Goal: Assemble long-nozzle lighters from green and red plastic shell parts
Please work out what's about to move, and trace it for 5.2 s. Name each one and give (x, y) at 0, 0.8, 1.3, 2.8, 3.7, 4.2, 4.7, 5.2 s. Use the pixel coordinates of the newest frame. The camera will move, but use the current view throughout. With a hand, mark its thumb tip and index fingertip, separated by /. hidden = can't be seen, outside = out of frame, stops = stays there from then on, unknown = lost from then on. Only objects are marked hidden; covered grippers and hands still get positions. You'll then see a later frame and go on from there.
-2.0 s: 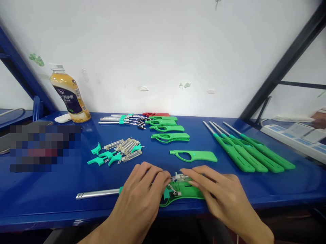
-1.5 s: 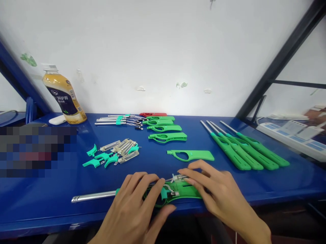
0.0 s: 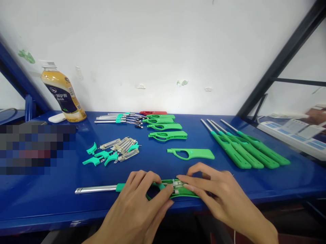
green long-nozzle lighter body: (159, 187) (159, 187) (160, 187) (162, 189) (151, 188) stops
green shell cover half: (192, 154) (192, 154) (192, 154) (192, 154) (176, 184) (170, 188) stops
left hand: (163, 196)/(173, 190) (164, 195)/(173, 187) (165, 195)/(173, 186) (164, 199)/(168, 179) (134, 188)/(143, 162) (134, 184)/(149, 184) (130, 184)/(146, 184) (127, 189)/(138, 177)
right hand: (190, 185)/(174, 177) (188, 190)/(173, 181) (188, 190)/(173, 181) (202, 166)/(193, 162) (202, 186)/(187, 172) (190, 192)/(177, 178) (187, 192)/(174, 179) (183, 191)/(172, 181)

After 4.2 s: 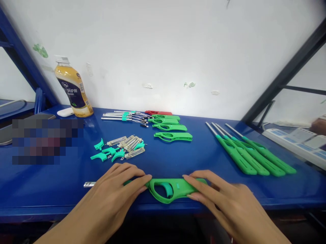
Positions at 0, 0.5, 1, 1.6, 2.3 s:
green shell cover half: (177, 188) (177, 188) (176, 189) (177, 188) (182, 198)
left hand: (143, 182)/(156, 182) (139, 181)/(153, 182) (135, 186)/(145, 175) (136, 185)/(146, 179) (125, 185)/(151, 179)
right hand: (196, 193)/(182, 178) (193, 193)/(180, 180) (189, 192)/(177, 181) (186, 194)/(181, 179) (183, 211)/(186, 191)

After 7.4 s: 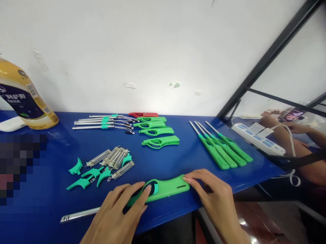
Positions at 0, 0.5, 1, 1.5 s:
right hand: (187, 177)/(185, 181) (192, 181)/(187, 182) (192, 183)/(185, 183) (193, 189)/(184, 184)

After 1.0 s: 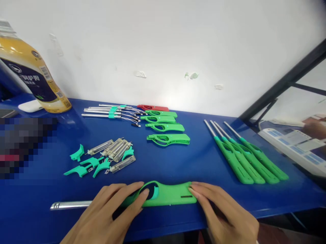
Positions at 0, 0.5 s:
left hand: (118, 208)/(150, 196) (125, 207)/(148, 194)
right hand: (201, 194)/(192, 192) (201, 202)/(191, 193)

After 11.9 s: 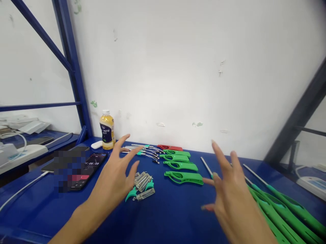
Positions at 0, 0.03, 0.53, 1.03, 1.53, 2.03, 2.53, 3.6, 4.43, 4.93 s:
metal nozzle with teal collar and wires: hidden hidden hidden (139, 150) (138, 149) (131, 183) (127, 192) (135, 203) (143, 218) (144, 220)
green shell base half: (185, 180) (185, 180) (185, 180) (179, 187) (180, 185) (176, 195) (178, 199) (181, 209) (183, 227) hidden
green shell cover half: (185, 176) (185, 176) (185, 176) (180, 181) (188, 179) (185, 187) (185, 190) (188, 189) stops
left hand: (138, 160)/(142, 151) (138, 156)/(141, 147) (139, 157)/(140, 151) (139, 156)/(140, 149) (139, 152)/(139, 144) (126, 183)/(134, 179) (121, 195)/(128, 188) (129, 205)/(136, 199) (137, 221)/(143, 210) (136, 228)/(143, 211)
right hand: (212, 182)/(213, 149) (209, 180)/(204, 147) (185, 181)/(185, 171) (184, 185)/(184, 176) (188, 185)/(188, 176) (190, 198)/(185, 196) (190, 208)/(186, 208) (188, 213)/(184, 203) outside/(184, 223) unknown

